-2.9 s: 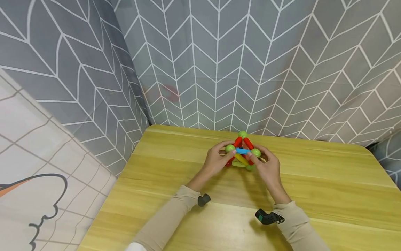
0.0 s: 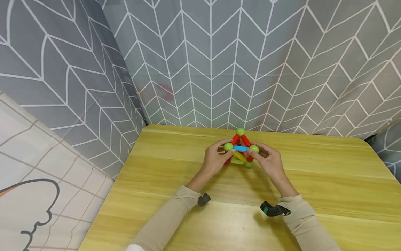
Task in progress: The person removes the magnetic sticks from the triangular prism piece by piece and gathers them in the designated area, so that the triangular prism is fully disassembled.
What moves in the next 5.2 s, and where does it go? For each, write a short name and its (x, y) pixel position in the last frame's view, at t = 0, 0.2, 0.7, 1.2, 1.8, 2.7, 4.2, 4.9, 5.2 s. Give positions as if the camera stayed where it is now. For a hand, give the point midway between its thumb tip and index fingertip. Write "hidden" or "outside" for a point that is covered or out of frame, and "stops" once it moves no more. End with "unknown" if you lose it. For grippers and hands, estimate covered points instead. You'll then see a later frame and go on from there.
green magnetic ball: (254, 149) (254, 149) (254, 149) (254, 150) (264, 149) (263, 156) (252, 151) stops
right hand: (248, 147) (248, 147) (248, 147) (248, 149) (258, 146) (259, 154) (252, 151) stops

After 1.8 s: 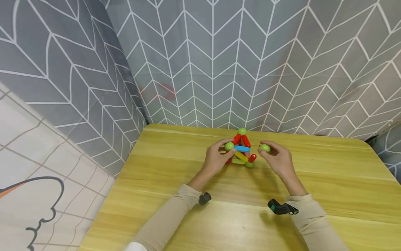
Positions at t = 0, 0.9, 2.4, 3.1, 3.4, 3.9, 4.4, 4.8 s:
green magnetic ball: (265, 149) (264, 156) (253, 151) stops

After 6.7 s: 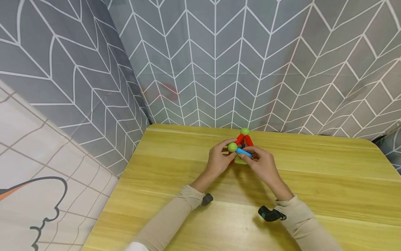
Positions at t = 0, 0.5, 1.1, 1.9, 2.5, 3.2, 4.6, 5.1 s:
blue magnetic stick: (244, 153) (244, 153) (244, 153) (244, 153) (245, 152) (256, 147) (273, 158) (273, 158)
right hand: (241, 153) (236, 152) (235, 151) (235, 150) (236, 151) (248, 144) (268, 155) (268, 156)

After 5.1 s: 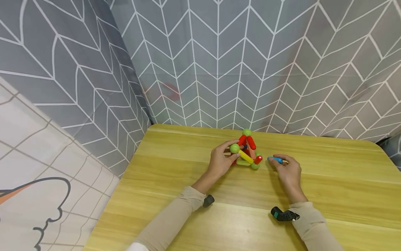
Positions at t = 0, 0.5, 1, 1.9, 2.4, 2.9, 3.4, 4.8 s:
blue magnetic stick: (276, 160) (272, 156) (266, 155) (265, 156) hidden hidden hidden hidden
right hand: (271, 157) (272, 155) (266, 155) (270, 150) (255, 140) (248, 139) (250, 138) (251, 138)

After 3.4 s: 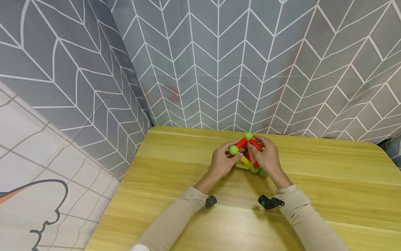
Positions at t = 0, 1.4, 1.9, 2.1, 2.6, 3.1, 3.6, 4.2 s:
red magnetic stick: (256, 145) (258, 143) (259, 143) (260, 143) (262, 143) (266, 143) (274, 145) (273, 151)
right hand: (251, 140) (251, 139) (252, 139) (252, 139) (254, 140) (258, 141) (269, 141) (270, 149)

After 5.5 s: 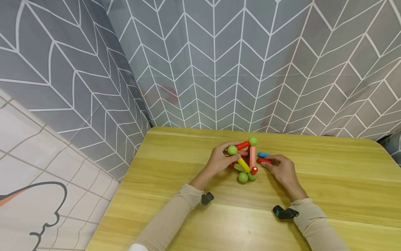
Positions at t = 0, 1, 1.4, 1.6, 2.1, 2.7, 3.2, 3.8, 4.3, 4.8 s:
right hand: (263, 161) (266, 154) (261, 143) (255, 145) (252, 146) stops

